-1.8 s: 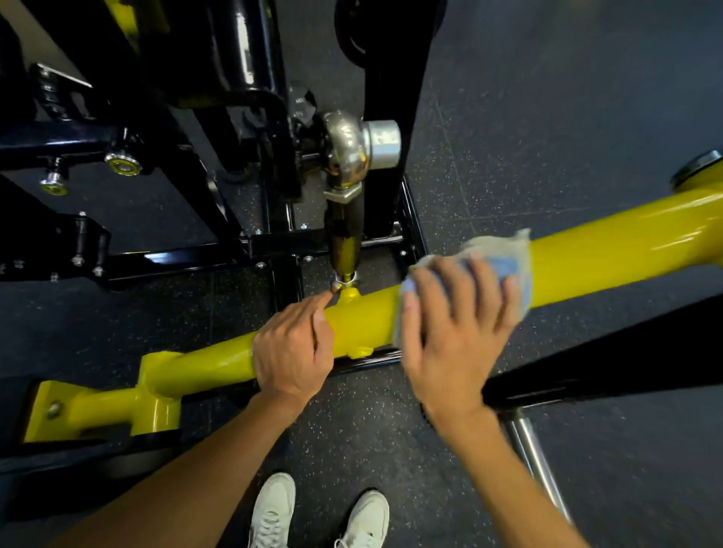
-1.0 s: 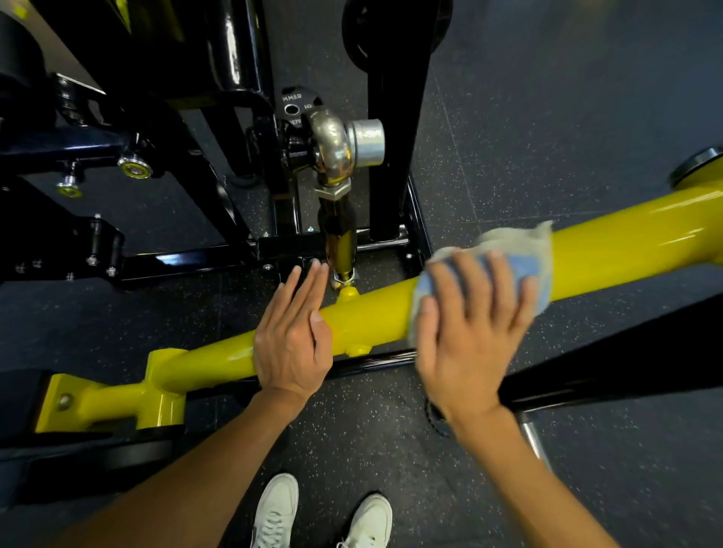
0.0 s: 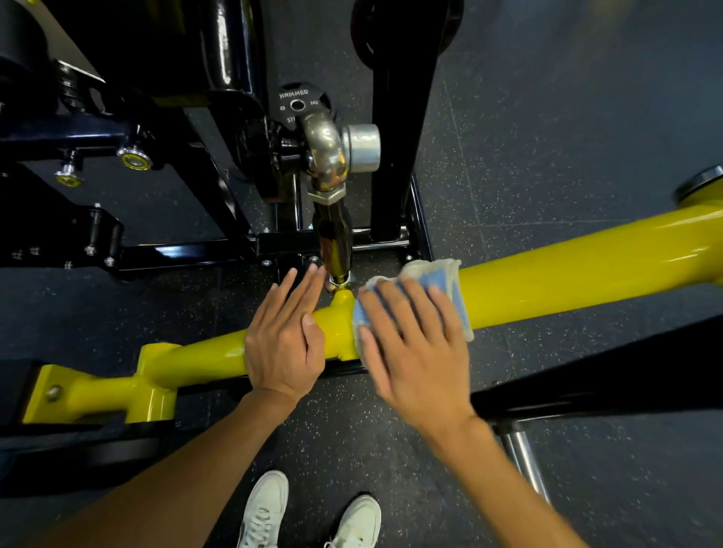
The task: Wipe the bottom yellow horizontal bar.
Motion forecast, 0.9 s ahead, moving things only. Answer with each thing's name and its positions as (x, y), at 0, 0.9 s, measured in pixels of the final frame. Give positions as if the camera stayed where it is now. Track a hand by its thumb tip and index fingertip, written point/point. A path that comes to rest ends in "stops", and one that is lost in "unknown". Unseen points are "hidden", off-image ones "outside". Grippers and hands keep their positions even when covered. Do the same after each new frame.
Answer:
blue and white cleaning cloth: (412, 303) (453, 293)
right hand: (366, 321)/(375, 283) (411, 310)/(421, 272)

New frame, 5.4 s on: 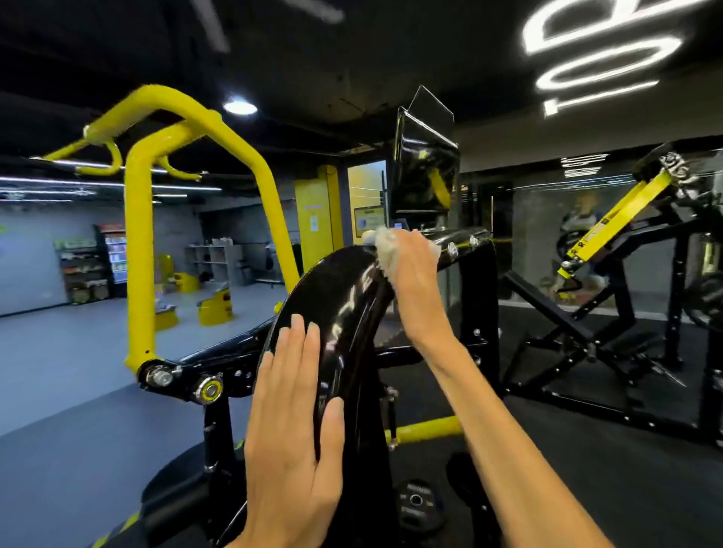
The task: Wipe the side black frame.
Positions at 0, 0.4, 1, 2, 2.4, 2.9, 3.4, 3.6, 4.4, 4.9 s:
blue and white cleaning cloth: hidden (358, 280) (423, 237) (438, 241) (470, 238) (480, 229) (468, 237) (472, 237) (491, 263) (481, 243)

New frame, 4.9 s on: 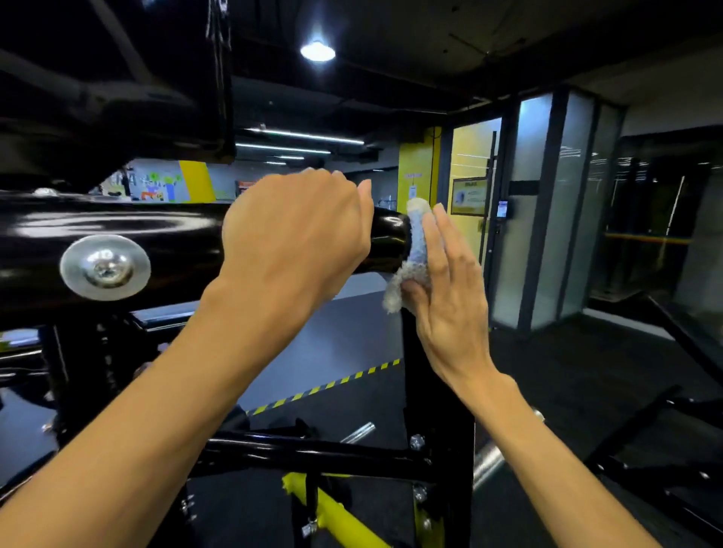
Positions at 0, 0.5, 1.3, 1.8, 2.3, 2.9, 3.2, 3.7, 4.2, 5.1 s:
blue and white cleaning cloth: (413, 255) (446, 385) (435, 275) (457, 281) (478, 287) (484, 376) (481, 421) (473, 358) (479, 372) (457, 324)
left hand: (374, 182)/(334, 211) (332, 196)/(320, 210) (474, 175)/(410, 195) (470, 210)/(402, 235) (465, 220)/(407, 246) (451, 248)/(408, 227) (458, 292)/(428, 278) (465, 287)/(442, 265) (449, 267)/(408, 256) (446, 254)/(419, 241)
right hand: (407, 269)/(433, 219) (432, 411)/(437, 374) (442, 269)/(432, 224) unknown

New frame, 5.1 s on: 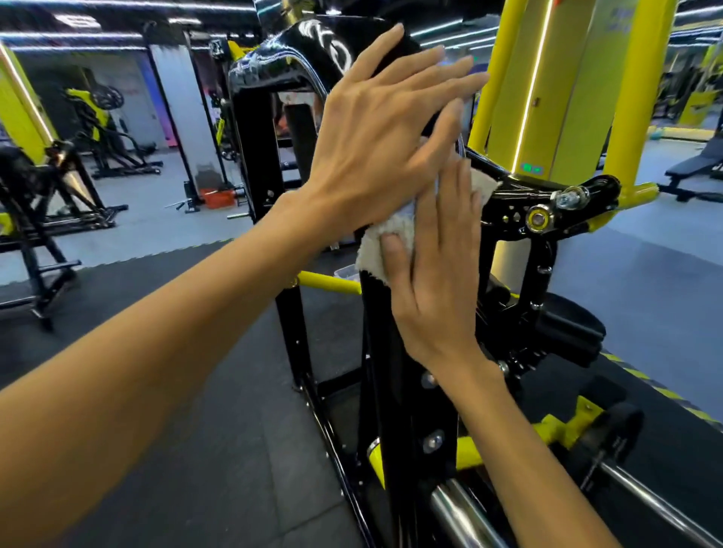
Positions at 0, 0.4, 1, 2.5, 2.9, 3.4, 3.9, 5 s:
blue and white cleaning cloth: (412, 220) (413, 342) (427, 217) (459, 402) (460, 357) (462, 340) (464, 323) (418, 401)
left hand: (452, 91)/(481, 68) (453, 86)/(476, 79) (457, 89)/(482, 87) (457, 97)/(482, 100) (456, 184)/(476, 144) (449, 319)/(467, 283) (458, 326)/(474, 282) (450, 316)/(482, 283)
right hand: (398, 221)/(440, 161) (390, 364)/(406, 314) (419, 227)/(462, 170) (451, 402)/(455, 361) (461, 353)/(466, 305) unknown

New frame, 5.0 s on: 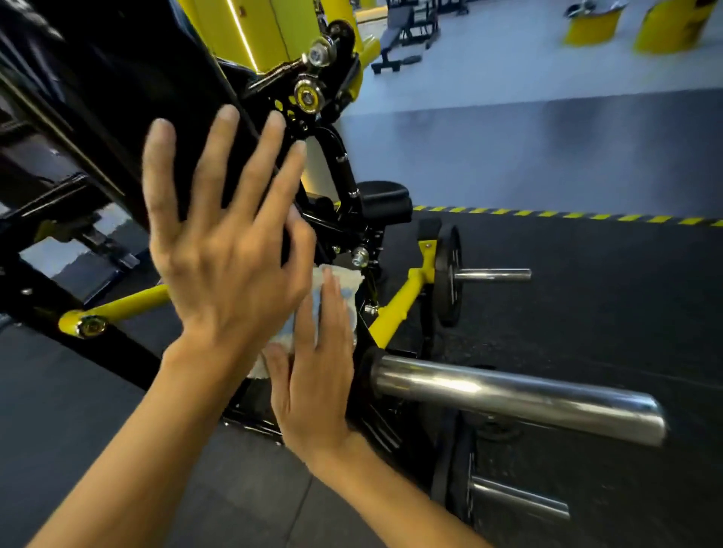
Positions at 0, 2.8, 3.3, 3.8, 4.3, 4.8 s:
blue and white cleaning cloth: (311, 311) (370, 328) (373, 285) (375, 244) (229, 242) (172, 169)
left hand: (279, 195)/(288, 137) (282, 202)/(256, 140) (278, 201)/(249, 139) (293, 228)/(274, 177) (300, 228)/(273, 169) (301, 240)/(266, 182)
right hand: (275, 331)/(310, 274) (406, 354)/(375, 332) unknown

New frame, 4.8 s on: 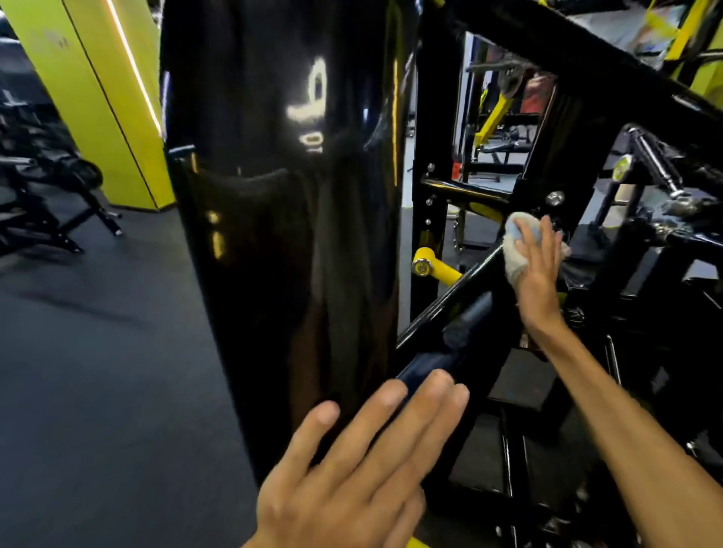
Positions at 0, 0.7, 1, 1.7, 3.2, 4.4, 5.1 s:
blue and white cleaning cloth: (528, 246) (446, 341) (448, 320) (472, 304) (449, 339) (462, 335) (481, 299)
left hand: (384, 451)/(443, 370) (437, 347)/(469, 240) (445, 266)/(450, 157) (457, 262)/(439, 171) (466, 265)/(445, 184) (464, 264)/(442, 188) (454, 273)/(422, 220)
right hand: (515, 246)/(514, 217) (384, 375)/(412, 323) (375, 352)/(393, 300) (436, 314)/(431, 276) (412, 355)/(412, 309) (423, 359)/(425, 303) (459, 293)/(441, 267)

